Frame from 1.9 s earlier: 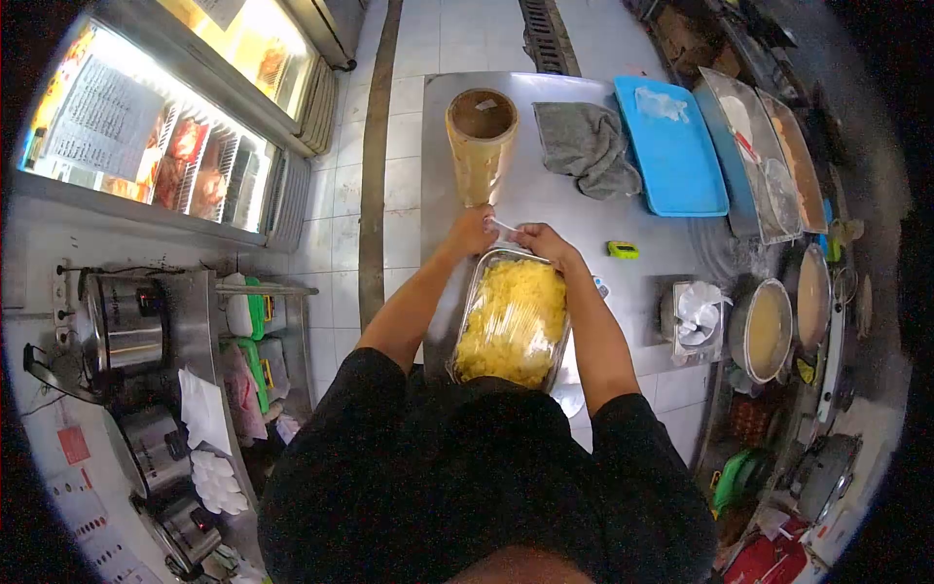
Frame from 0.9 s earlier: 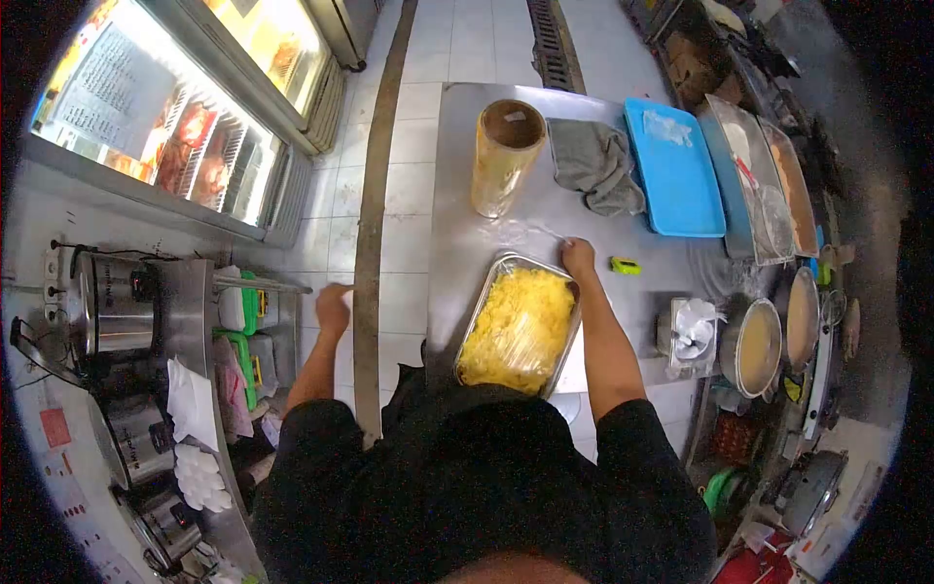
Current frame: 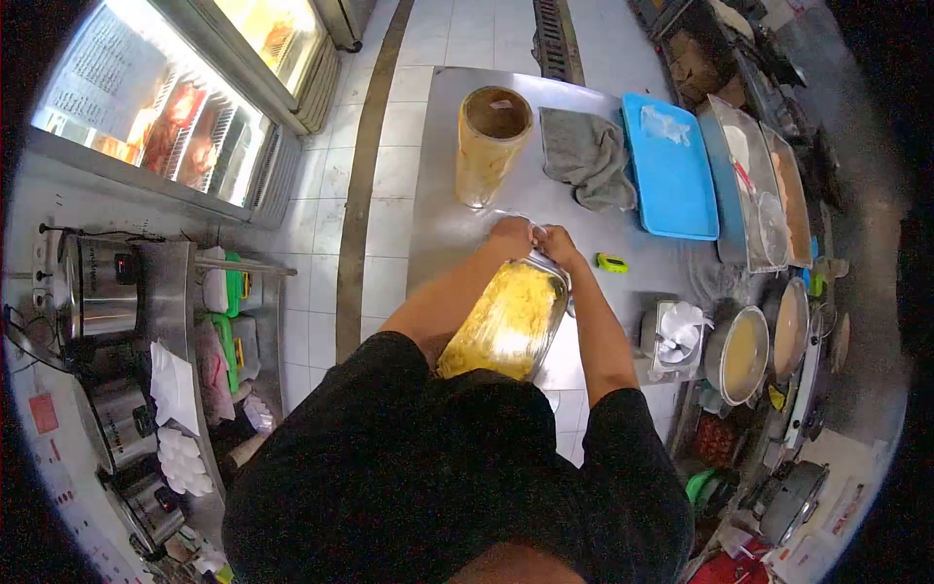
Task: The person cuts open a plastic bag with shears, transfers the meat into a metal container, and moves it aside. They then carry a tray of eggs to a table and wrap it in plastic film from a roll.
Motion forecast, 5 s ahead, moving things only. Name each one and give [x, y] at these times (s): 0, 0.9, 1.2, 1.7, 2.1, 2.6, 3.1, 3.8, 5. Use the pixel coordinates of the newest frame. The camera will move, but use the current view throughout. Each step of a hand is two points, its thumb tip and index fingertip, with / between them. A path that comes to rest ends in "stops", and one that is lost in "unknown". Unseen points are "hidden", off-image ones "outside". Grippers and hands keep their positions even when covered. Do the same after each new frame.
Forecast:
roll of plastic film: [489, 143] [521, 142] [574, 159] [627, 200] [596, 203] [619, 221] [605, 212] [597, 196] [572, 192]
sheet of clear plastic film: [512, 311] [501, 309] [499, 312] [510, 322] [510, 322] [515, 322] [514, 324] [514, 329] [522, 333]
left hand: [529, 248]/[523, 241] [511, 251]/[510, 247] [525, 241]/[521, 233] [599, 238]/[578, 176] [586, 242]/[576, 177] [586, 255]/[581, 199] [584, 253]/[571, 205] [579, 243]/[561, 192] [578, 293]/[583, 288]
right hand: [533, 231]/[532, 243] [587, 173]/[589, 186] [555, 212]/[562, 224] [595, 224]/[619, 193] [577, 248]/[596, 235] [572, 263]/[576, 263] [564, 291]/[564, 289] [549, 343]/[555, 326] [582, 305]/[577, 303]

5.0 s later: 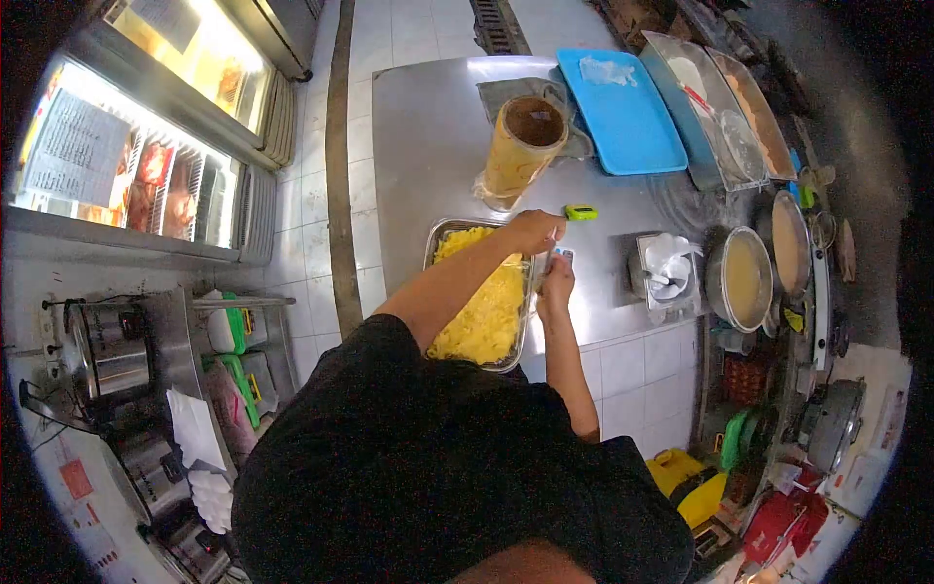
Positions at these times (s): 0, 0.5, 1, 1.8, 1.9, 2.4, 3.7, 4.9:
sheet of clear plastic film: [493, 292] [498, 287] [486, 297] [464, 302] [462, 299] [450, 293] [464, 279] [461, 302]
left hand: [549, 246]/[553, 240] [537, 221]/[542, 218] [520, 255]/[526, 223] [458, 257]/[437, 269] [453, 255]/[435, 268] [415, 265]/[422, 275] [412, 219]/[406, 221] [437, 347]/[437, 339]
right hand: [556, 256]/[550, 256] [570, 336]/[575, 324] [571, 285]/[581, 269] [530, 245]/[538, 237] [528, 239]/[536, 232] [518, 227]/[521, 227] [531, 218]/[537, 230] [471, 356]/[476, 344]

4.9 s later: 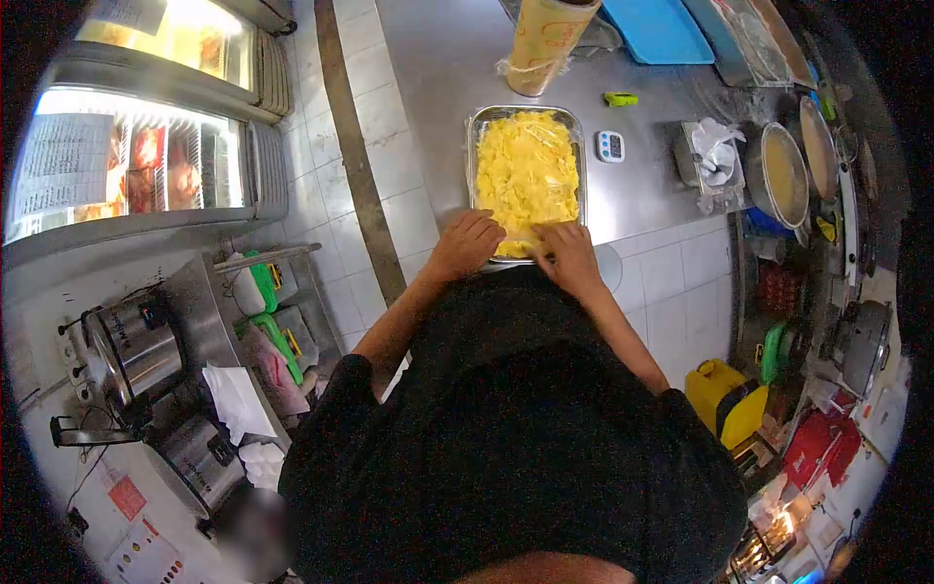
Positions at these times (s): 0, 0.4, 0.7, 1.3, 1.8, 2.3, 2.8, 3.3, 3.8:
sheet of clear plastic film: [525, 184] [523, 189] [525, 190] [539, 193] [537, 194] [545, 199] [539, 188] [530, 189] [532, 182]
left hand: [499, 243]/[499, 233] [479, 267]/[477, 259] [475, 279]/[485, 271] [525, 143]/[541, 124] [501, 116]/[499, 106] [542, 158]/[548, 145] [519, 113]/[507, 112] [500, 95]/[501, 107] [472, 190]/[468, 170]
right hand: [539, 248]/[541, 235] [532, 267]/[531, 258] [541, 276]/[548, 268] [581, 270]/[591, 258] [580, 249]/[591, 249] [610, 214]/[609, 214] [618, 199]/[618, 199] [609, 190]/[605, 191] [580, 248]/[587, 237]

